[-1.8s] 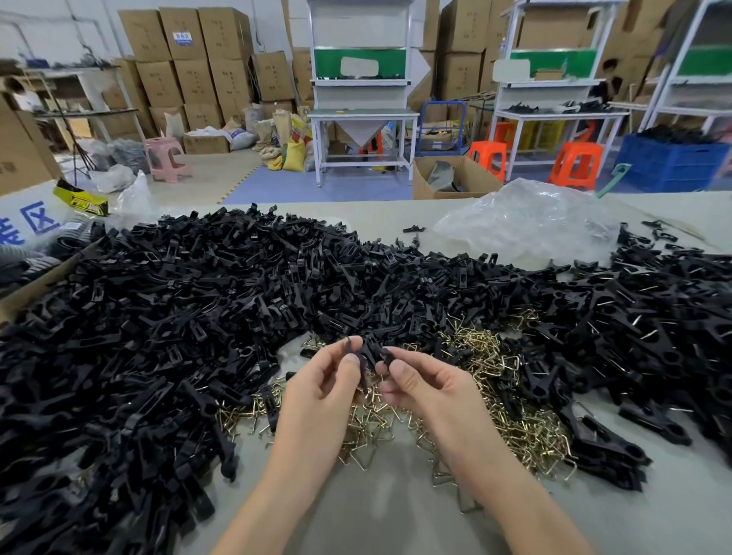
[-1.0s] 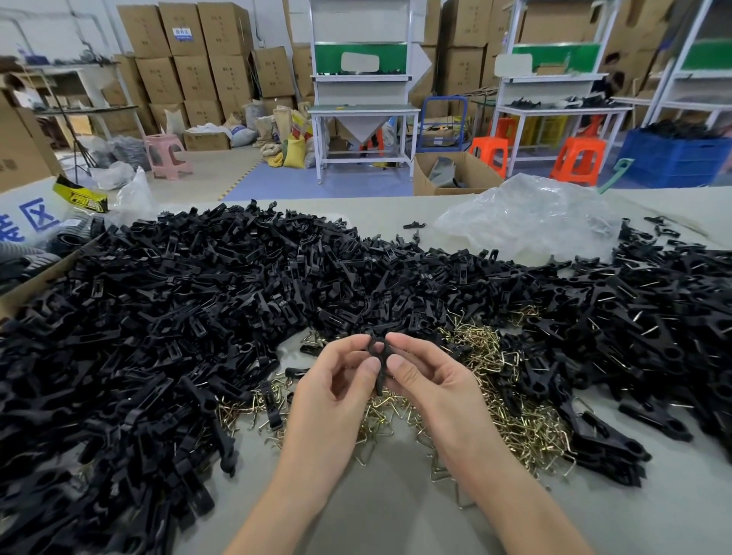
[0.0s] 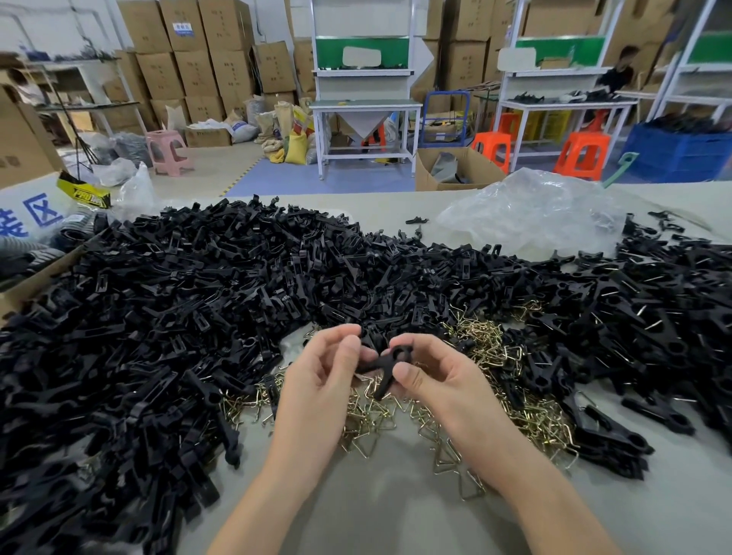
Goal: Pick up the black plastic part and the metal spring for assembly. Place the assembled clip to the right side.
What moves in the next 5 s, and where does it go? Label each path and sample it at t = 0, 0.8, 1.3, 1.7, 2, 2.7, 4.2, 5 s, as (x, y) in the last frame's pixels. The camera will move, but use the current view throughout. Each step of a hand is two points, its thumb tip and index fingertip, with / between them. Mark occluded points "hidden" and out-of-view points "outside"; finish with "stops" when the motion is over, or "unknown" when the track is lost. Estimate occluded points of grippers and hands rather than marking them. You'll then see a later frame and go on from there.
black plastic clip: (387, 364) (409, 340) (405, 340) (394, 347) (387, 357) (382, 383) (565, 223) hidden
brass wire spring: hidden hidden (351, 360) (351, 345) (370, 353) hidden hidden hidden
left hand: (355, 341)/(364, 332) (366, 367)/(370, 372) (299, 387)/(342, 351) (341, 341)/(349, 342) (361, 349)/(370, 359) (398, 350)/(418, 390) (359, 353)/(364, 375) (341, 358)/(334, 360)
right hand: (389, 366)/(386, 344) (417, 349)/(419, 327) (409, 352)/(415, 328) (398, 362)/(402, 335) (390, 370)/(392, 343) (384, 374)/(370, 355) (533, 241)/(522, 231) (394, 376)/(392, 365)

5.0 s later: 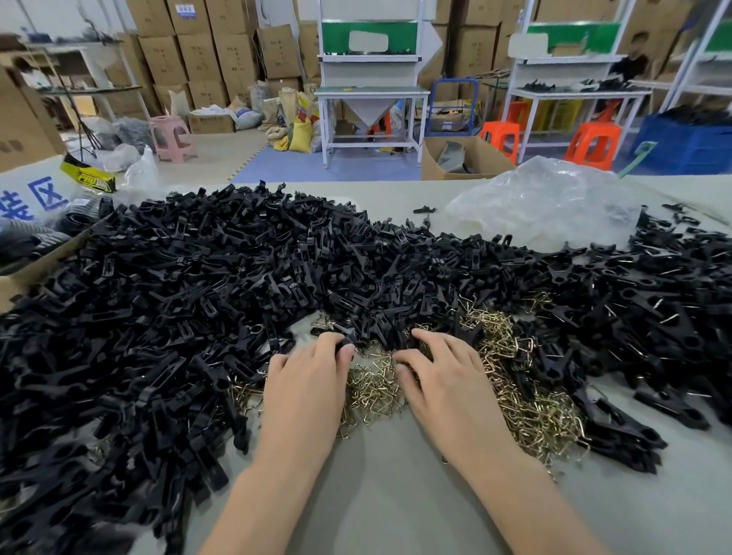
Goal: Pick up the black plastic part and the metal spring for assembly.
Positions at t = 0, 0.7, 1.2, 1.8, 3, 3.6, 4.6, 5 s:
black plastic clip: hidden hidden hidden (424, 347) (393, 355) (393, 353) (426, 331) (426, 331)
left hand: (349, 346)/(341, 348) (344, 344)/(337, 339) (313, 325)/(322, 331) (325, 317)/(350, 322) (371, 346)/(377, 318) (379, 348)/(394, 338) (403, 399)/(386, 347) (381, 360)/(379, 361)
right hand: (402, 366)/(400, 354) (422, 362)/(413, 332) (415, 364)/(409, 351) (415, 349)/(404, 323) (404, 356)/(400, 322) (401, 360)/(396, 325) (437, 331)/(439, 317) (438, 328)/(438, 320)

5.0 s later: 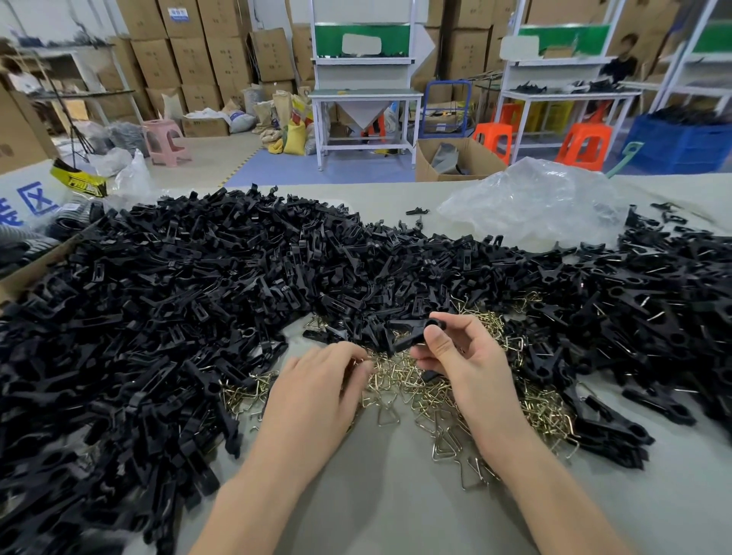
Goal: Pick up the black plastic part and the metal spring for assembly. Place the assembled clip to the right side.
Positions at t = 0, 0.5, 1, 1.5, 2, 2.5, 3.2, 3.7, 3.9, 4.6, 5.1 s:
black plastic clip: (416, 332) (419, 329) (408, 333) (396, 344) (384, 370) (370, 378) (368, 370) (368, 372) (370, 353) hidden hidden
brass wire spring: (369, 358) (372, 345) (366, 338) (376, 347) hidden hidden hidden hidden hidden hidden hidden
left hand: (372, 360)/(370, 362) (361, 349)/(362, 355) (353, 338)/(360, 351) (365, 343)/(373, 361) (403, 343)/(424, 371) (397, 349)/(402, 414) (390, 346)/(373, 418) (347, 340)/(395, 426) (337, 342)/(405, 409) (308, 333)/(325, 328) (301, 352)/(295, 340)
right hand: (428, 328)/(428, 320) (431, 326)/(431, 316) (423, 337)/(418, 319) (407, 343)/(404, 325) (393, 361)/(377, 349) (391, 357)/(362, 380) (389, 356)/(355, 380) (380, 377)/(357, 359) (387, 367)/(373, 359) (418, 334)/(399, 314) (411, 352)/(383, 342)

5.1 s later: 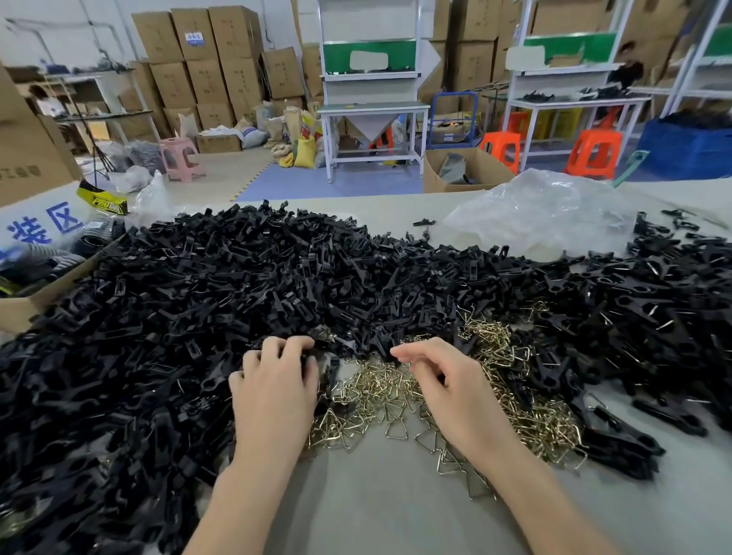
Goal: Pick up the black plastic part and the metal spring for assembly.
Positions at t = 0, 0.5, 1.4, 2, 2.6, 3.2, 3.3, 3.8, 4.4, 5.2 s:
black plastic clip: hidden hidden hidden hidden hidden (386, 359) (385, 359) (386, 356) (403, 351) (396, 354)
left hand: (312, 363)/(305, 351) (254, 330)/(254, 323) (289, 331)/(283, 317) (365, 363)/(364, 358) (384, 377)/(387, 371) (365, 341)/(382, 339) (369, 341)/(386, 340) (360, 341)/(378, 338) (332, 332)/(332, 317) (378, 350)/(380, 337)
right hand: (418, 362)/(390, 352) (419, 363)/(392, 355) (422, 361)/(394, 351) (424, 357)/(403, 338) (423, 358)/(399, 339) (387, 371)/(380, 341) (389, 371)/(377, 339) (385, 377)/(389, 328) (409, 352)/(398, 340) (403, 358)/(399, 334)

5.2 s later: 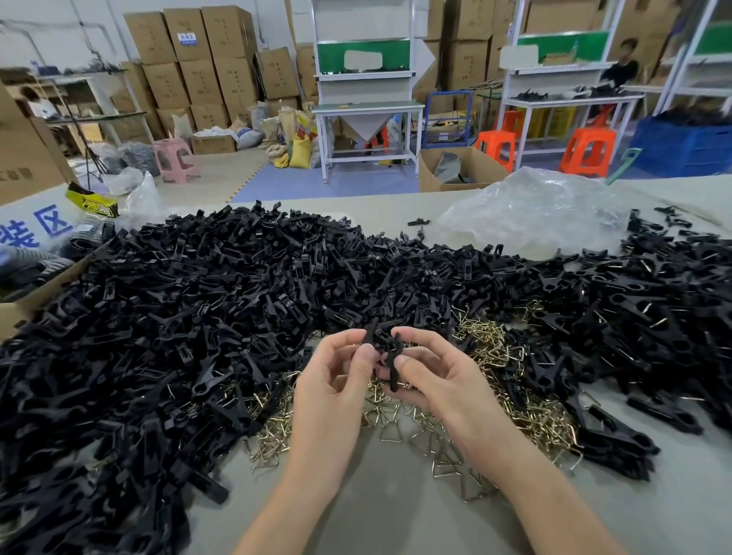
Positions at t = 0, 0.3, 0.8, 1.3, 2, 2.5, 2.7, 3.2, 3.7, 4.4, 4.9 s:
black plastic clip: (389, 355) (397, 354) (398, 349) (382, 350) (389, 362) (419, 339) (418, 339) (413, 342) (408, 346) (390, 355) (394, 350)
left hand: (370, 351)/(372, 338) (358, 348)/(363, 333) (372, 351)/(381, 335) (364, 350)/(372, 324) (372, 352)/(383, 347) (395, 414)/(385, 386) (388, 403)/(384, 397) (375, 374)/(369, 384) (361, 367)/(374, 352) (366, 354)/(374, 368) (363, 350)/(373, 366)
right hand: (396, 359)/(392, 335) (403, 354)/(397, 331) (406, 350)/(403, 323) (393, 361)/(390, 329) (391, 369)/(387, 335) (424, 344)/(427, 326) (423, 343)/(425, 325) (419, 348)/(422, 327) (417, 350)/(417, 330) (391, 364)/(403, 342) (401, 355)/(408, 335)

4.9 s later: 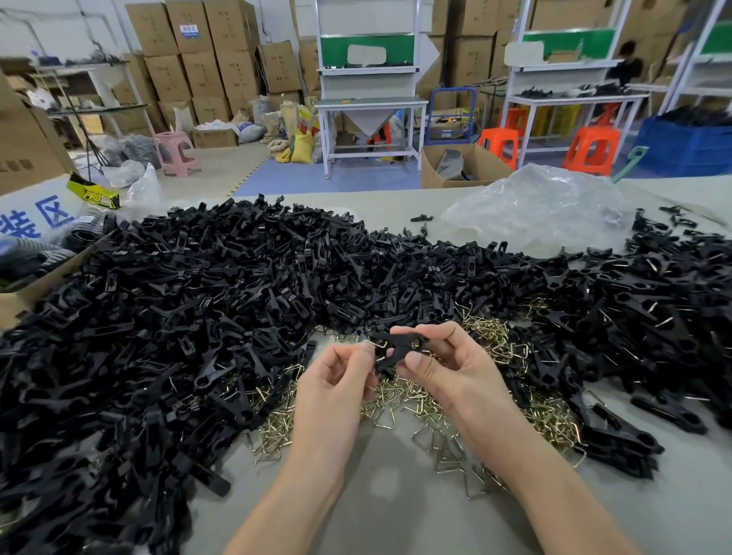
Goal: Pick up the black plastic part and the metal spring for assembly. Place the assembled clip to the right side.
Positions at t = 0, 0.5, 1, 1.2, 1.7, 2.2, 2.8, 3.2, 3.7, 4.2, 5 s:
black plastic clip: (398, 347) (422, 332) (421, 330) (420, 330) (408, 339) (402, 346) (399, 353) (368, 375) (367, 381) (369, 379) hidden
left hand: (366, 346)/(377, 362) (308, 333)/(300, 308) (398, 400)/(390, 373) (391, 406)/(387, 399) (370, 345)/(380, 350) (373, 346)/(383, 358) (382, 352)/(393, 353) (414, 364)/(428, 381) (392, 348)/(407, 400) (388, 354)/(406, 393) (410, 375)/(432, 378)
right hand: (405, 351)/(412, 332) (426, 347)/(432, 323) (431, 344)/(435, 321) (430, 344)/(436, 322) (418, 347)/(424, 325) (406, 352)/(416, 335) (404, 363)/(414, 343) (392, 377)/(380, 359) (380, 390)/(365, 379) (384, 392)/(364, 370) (555, 238)/(541, 240)

